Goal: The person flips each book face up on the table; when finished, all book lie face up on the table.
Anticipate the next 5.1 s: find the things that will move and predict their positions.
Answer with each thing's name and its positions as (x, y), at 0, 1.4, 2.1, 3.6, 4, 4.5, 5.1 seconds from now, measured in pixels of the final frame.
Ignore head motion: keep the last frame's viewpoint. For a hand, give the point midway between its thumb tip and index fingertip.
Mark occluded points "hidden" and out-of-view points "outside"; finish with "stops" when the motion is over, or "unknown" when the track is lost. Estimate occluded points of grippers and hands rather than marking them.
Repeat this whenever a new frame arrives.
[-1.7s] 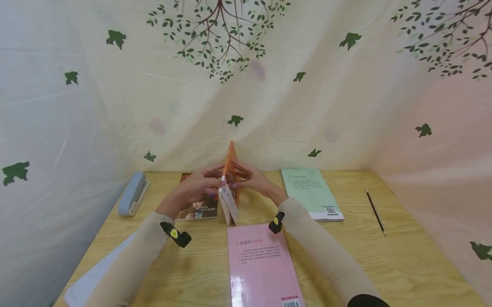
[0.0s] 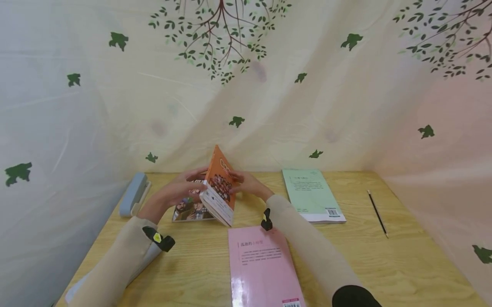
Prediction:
orange book: (220, 186) (223, 191) (235, 193) (245, 194) stops
left hand: (209, 177) (205, 188) (215, 195) (224, 202) stops
right hand: (229, 181) (236, 184) (248, 185) (257, 183) stops

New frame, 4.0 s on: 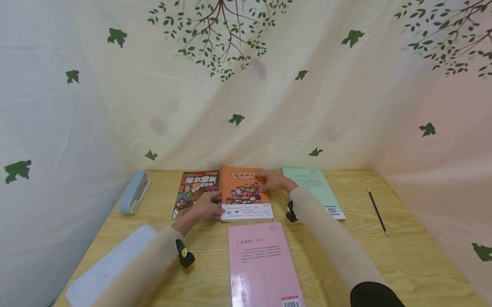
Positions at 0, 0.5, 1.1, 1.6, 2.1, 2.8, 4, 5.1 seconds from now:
left hand: (224, 202) (226, 201) (227, 202) (226, 202) (226, 202) (227, 201) (263, 196) (295, 203)

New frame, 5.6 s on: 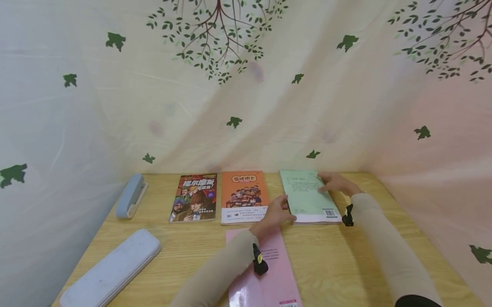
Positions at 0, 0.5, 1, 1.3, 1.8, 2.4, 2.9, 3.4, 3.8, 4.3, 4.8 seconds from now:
light green book: (309, 196) (308, 195) (308, 196) (309, 195) (309, 196) (310, 194) (311, 191) (309, 188) (308, 187) (306, 186) (301, 184)

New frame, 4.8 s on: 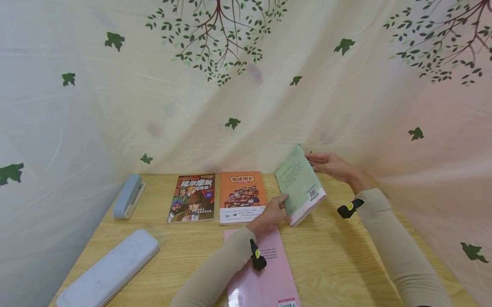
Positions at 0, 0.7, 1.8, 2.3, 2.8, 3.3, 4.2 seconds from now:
light green book: (298, 184) (291, 183) (283, 184) (277, 185) (273, 185) stops
left hand: (290, 207) (293, 192) (280, 169) (273, 170) (266, 173) (259, 177) (257, 182)
right hand: (309, 161) (296, 163) (282, 176) (279, 182) (278, 184) (278, 186) (281, 188)

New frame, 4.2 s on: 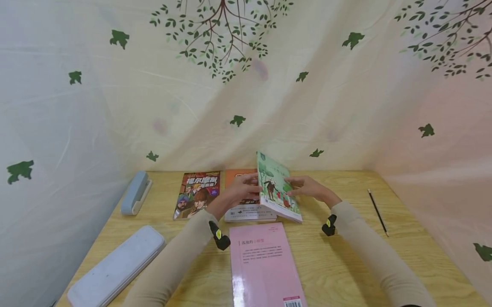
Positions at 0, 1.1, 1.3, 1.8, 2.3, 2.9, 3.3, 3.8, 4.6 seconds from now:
light green book: (278, 186) (281, 188) (282, 189) (285, 189) (287, 190) (291, 191) (293, 190) (296, 191) (298, 193)
left hand: (262, 180) (264, 185) (265, 186) (267, 189) (269, 190) (272, 191) (275, 192) (279, 193) (282, 197)
right hand: (286, 186) (291, 187) (292, 187) (294, 187) (296, 187) (299, 188) (301, 188) (305, 188) (307, 188)

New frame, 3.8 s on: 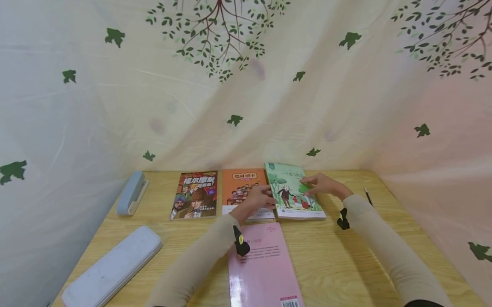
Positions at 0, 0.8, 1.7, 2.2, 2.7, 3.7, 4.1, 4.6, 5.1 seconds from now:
left hand: (276, 193) (279, 197) (284, 202) (285, 203) (285, 202) (265, 193) (236, 215) (230, 236) (231, 246)

